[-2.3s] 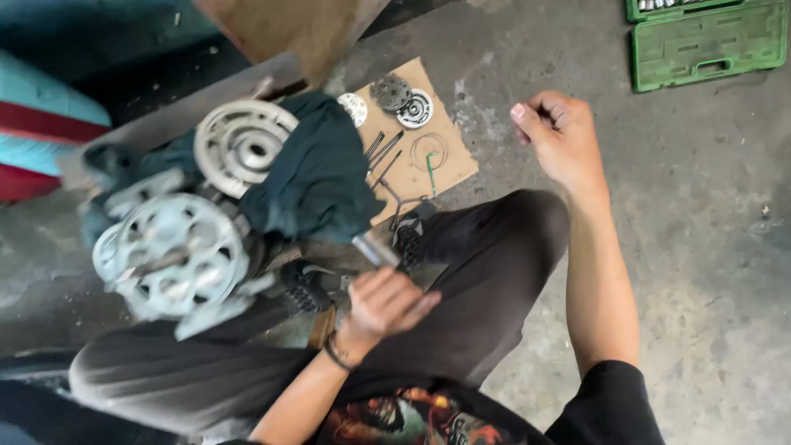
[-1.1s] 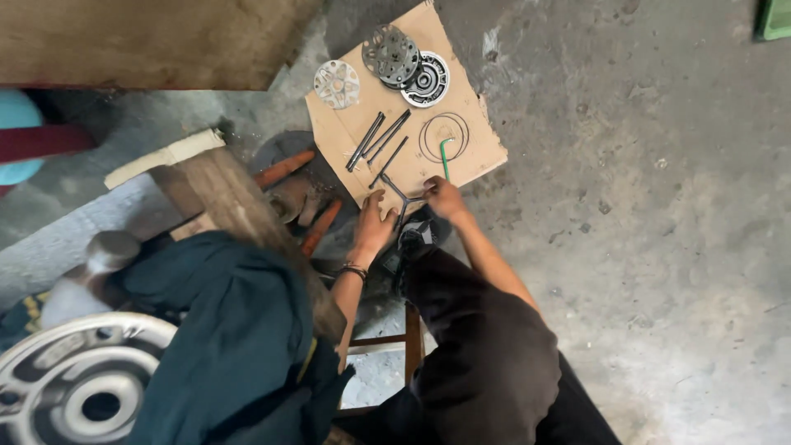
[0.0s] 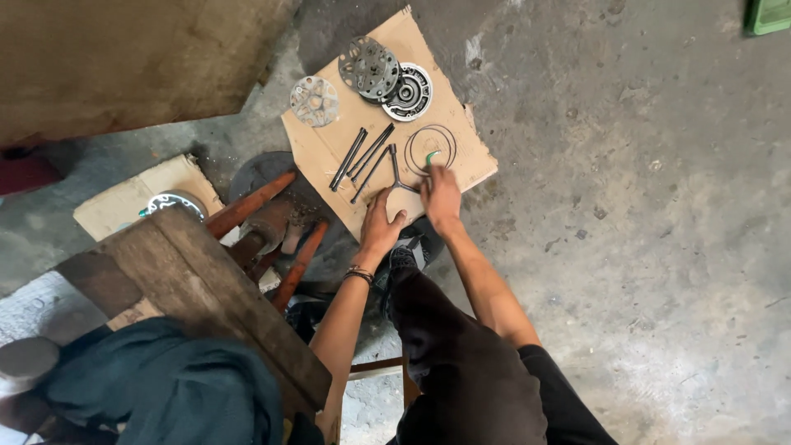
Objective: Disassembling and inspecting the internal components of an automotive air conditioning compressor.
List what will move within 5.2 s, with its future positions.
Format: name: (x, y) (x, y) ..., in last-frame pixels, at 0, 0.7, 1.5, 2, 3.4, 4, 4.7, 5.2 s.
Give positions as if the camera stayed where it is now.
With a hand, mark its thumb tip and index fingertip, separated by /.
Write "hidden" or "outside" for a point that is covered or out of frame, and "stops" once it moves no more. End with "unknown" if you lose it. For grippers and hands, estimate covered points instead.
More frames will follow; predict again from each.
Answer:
thin black O-ring: (429, 150) (427, 162) (421, 208) (401, 212) (343, 229) stops
round compressor end cover: (409, 93) (409, 93) (409, 93) (409, 93) (409, 93) (409, 93) (379, 114) (382, 115)
silver valve plate with holes: (368, 68) (368, 68) (368, 68) (368, 68) (323, 169) (340, 182) (334, 172) (334, 172)
green-handled pick: (430, 159) (404, 188) stops
left hand: (404, 213)/(390, 189) (399, 227)/(385, 204) (423, 215)/(423, 190) (388, 221)/(389, 224) (335, 236)/(343, 242) stops
right hand: (422, 184)/(426, 169) (431, 191)/(432, 185) (420, 215)/(419, 208) (406, 211)/(411, 207) (341, 179)/(342, 166) (364, 178)/(366, 164) (388, 149)/(388, 129) (392, 142)/(395, 129)

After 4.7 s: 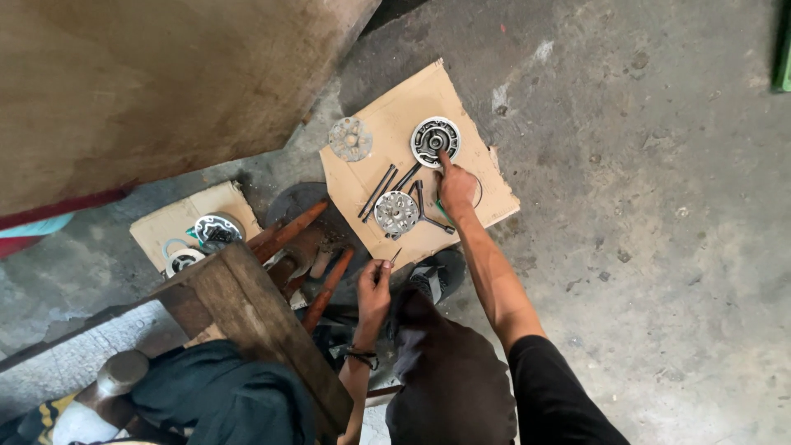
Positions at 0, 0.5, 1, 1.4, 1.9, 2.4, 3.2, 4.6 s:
round compressor end cover: (435, 142) (442, 147) (434, 180) (441, 175) (448, 155) (454, 162) (447, 121) (442, 104)
right hand: (439, 174)/(441, 155) (447, 170)/(451, 158) (434, 207)/(439, 191) (440, 188)/(448, 175) (461, 167)/(456, 162) (470, 165)/(474, 180) (464, 125)/(467, 144) (415, 215)/(402, 198)

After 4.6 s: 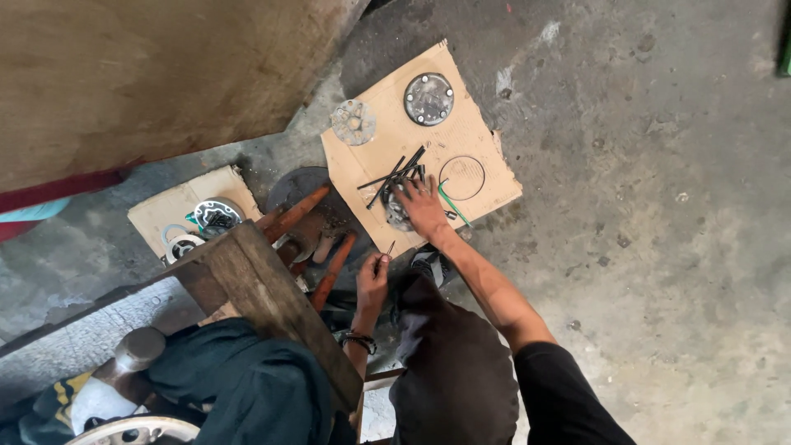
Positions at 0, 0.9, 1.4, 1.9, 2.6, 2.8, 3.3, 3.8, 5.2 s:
silver valve plate with holes: (399, 211) (406, 207) (426, 215) (477, 173) (470, 171) (469, 174) (452, 192) (465, 201) (433, 199)
thin petal-patterned reed plate: hidden hidden hidden hidden hidden hidden (451, 178) (461, 156) (461, 156)
long black bolt: (381, 179) (387, 150) stops
right hand: (408, 207)/(394, 190) (407, 211)/(409, 177) (426, 218)/(436, 209) (479, 179)/(490, 175) (483, 180)/(495, 174) (487, 182)/(497, 174) (470, 193)/(485, 189) (480, 205)/(484, 202) (454, 201)/(457, 195)

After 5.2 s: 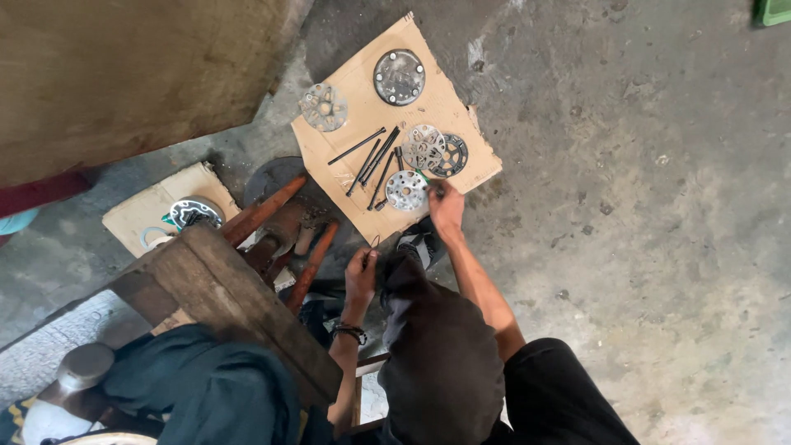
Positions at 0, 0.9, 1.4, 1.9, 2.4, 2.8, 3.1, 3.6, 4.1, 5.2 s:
thin black O-ring: (374, 242) (374, 246) (381, 245) (378, 244) (378, 243) (380, 240) (378, 240) (377, 235) (377, 234) (389, 234)
silver valve plate with holes: (405, 190) (405, 190) (405, 190) (405, 190) (405, 190) (412, 188) (408, 185) (408, 182) (452, 160) (428, 193)
black round gasket plate: (451, 156) (449, 174) (467, 173) (467, 174) (472, 161) (472, 161) (472, 161) (472, 161) (472, 161) hidden
right hand: (429, 190)/(432, 184) (454, 181)/(466, 177) (473, 184)/(479, 181) (476, 188)/(477, 180) (471, 184)/(478, 183) (429, 190)/(437, 178) (423, 187)/(430, 179) (414, 185)/(423, 171) (467, 163)/(471, 159) (404, 221)/(397, 222)

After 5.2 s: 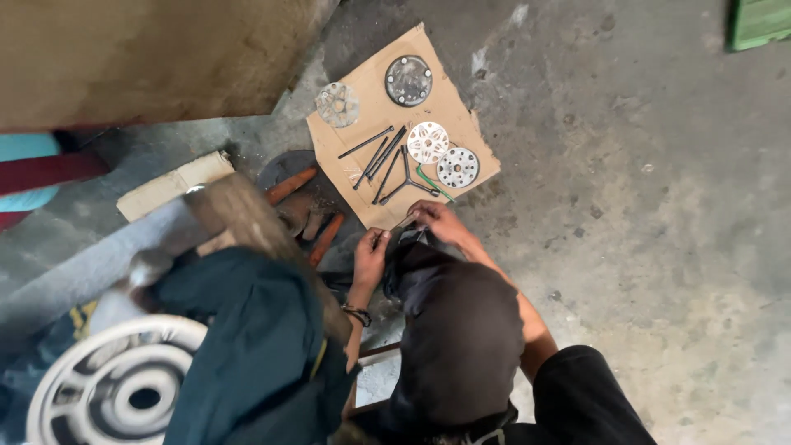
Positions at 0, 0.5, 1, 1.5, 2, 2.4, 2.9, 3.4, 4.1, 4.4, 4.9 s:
thin black O-ring: (400, 225) (441, 153) (383, 325) outside outside outside outside outside outside outside outside
dark teal rag: (253, 340) (253, 340) (253, 340) (253, 340) (295, 332) (332, 388) (327, 309) (321, 327) (316, 331) (316, 327) (324, 319)
left hand: (387, 233)/(391, 239) (375, 235)/(379, 229) outside/(340, 444) outside outside outside outside outside outside outside outside
right hand: (416, 213)/(408, 214) (448, 149)/(451, 146) outside outside outside outside outside outside outside outside outside

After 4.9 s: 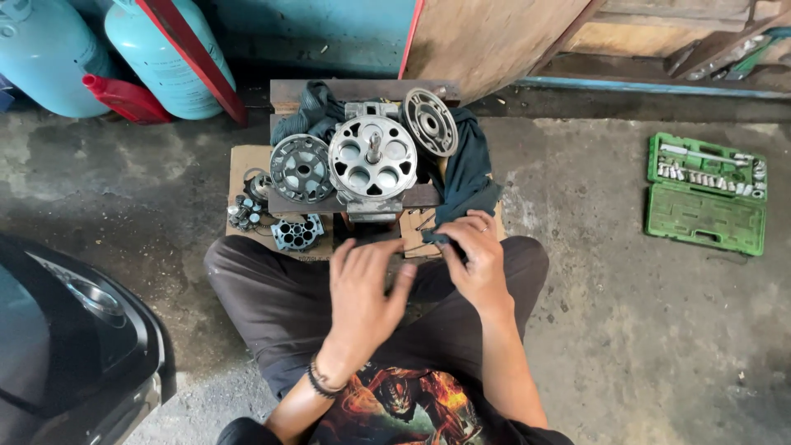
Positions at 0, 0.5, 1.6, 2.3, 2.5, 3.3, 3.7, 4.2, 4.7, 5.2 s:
thin black O-ring: (415, 248) (423, 262) hidden hidden (432, 251) (428, 252) (434, 250) (425, 256) (429, 251) hidden
left hand: (412, 265)/(406, 244) (392, 268)/(402, 278) (432, 257)/(427, 250) (437, 252)/(428, 250) (426, 256)/(430, 267) (415, 264)/(422, 272) (429, 263)/(428, 255) (414, 270)/(421, 281) (421, 258)/(428, 263) (322, 303)/(336, 298)
right hand: (439, 236)/(436, 233) (450, 232)/(446, 228) (432, 235)/(426, 233) (436, 234)/(430, 232) (439, 234)/(435, 230) (439, 234)/(437, 228) (439, 232)/(434, 228) (437, 231)/(436, 225) (434, 233)/(431, 227) (426, 249)/(428, 227)

